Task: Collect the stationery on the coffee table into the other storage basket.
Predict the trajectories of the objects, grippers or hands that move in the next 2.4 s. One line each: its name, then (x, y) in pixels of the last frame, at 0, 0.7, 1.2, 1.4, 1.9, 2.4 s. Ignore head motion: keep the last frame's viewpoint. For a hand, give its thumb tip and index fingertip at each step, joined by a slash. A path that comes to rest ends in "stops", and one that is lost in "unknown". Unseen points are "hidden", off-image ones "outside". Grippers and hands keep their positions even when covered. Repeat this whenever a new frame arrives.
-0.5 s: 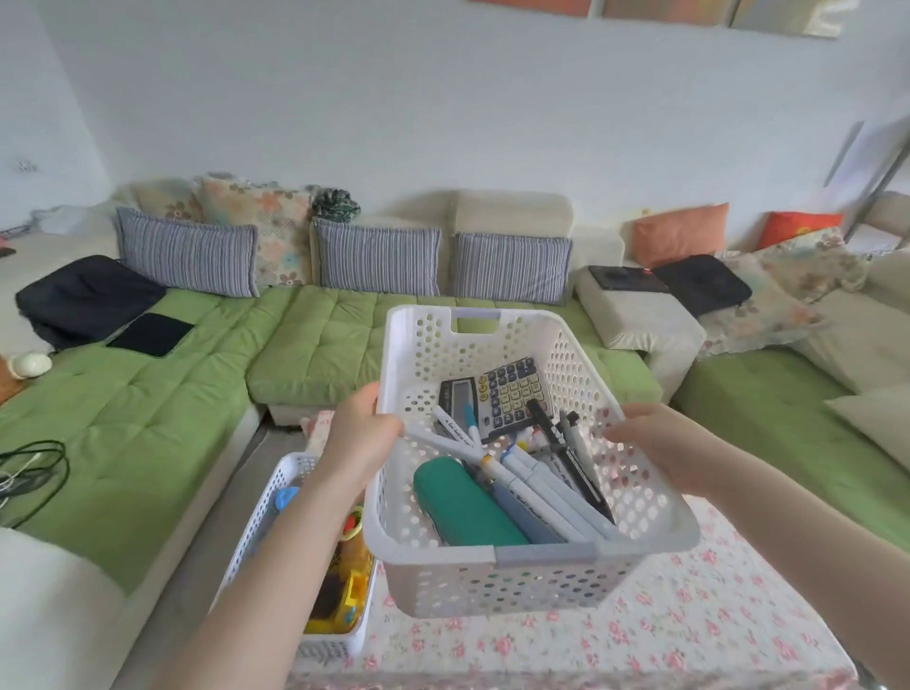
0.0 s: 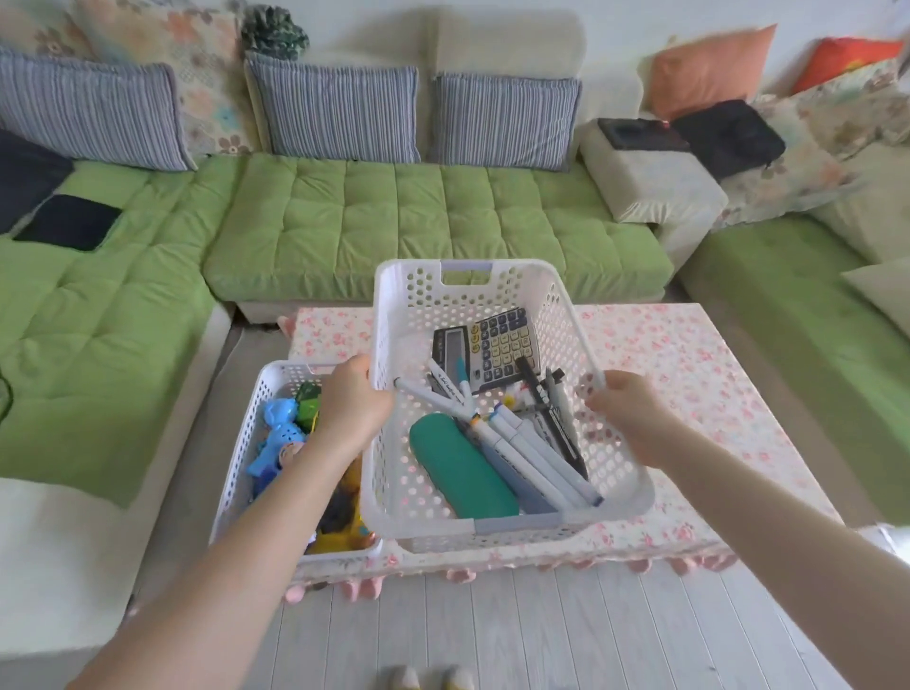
white perforated basket with stationery: (491, 401) (472, 450) (462, 454) stops
left hand: (387, 385)/(397, 373) (402, 451)/(393, 424) (397, 460)/(391, 427) (395, 463)/(396, 428) (399, 463)/(397, 428) (406, 464)/(401, 424)
right hand: (593, 403)/(583, 393) (540, 458)/(531, 449) (526, 465)/(517, 454) (524, 463)/(516, 453) (525, 461)/(525, 468) (526, 480)/(532, 460)

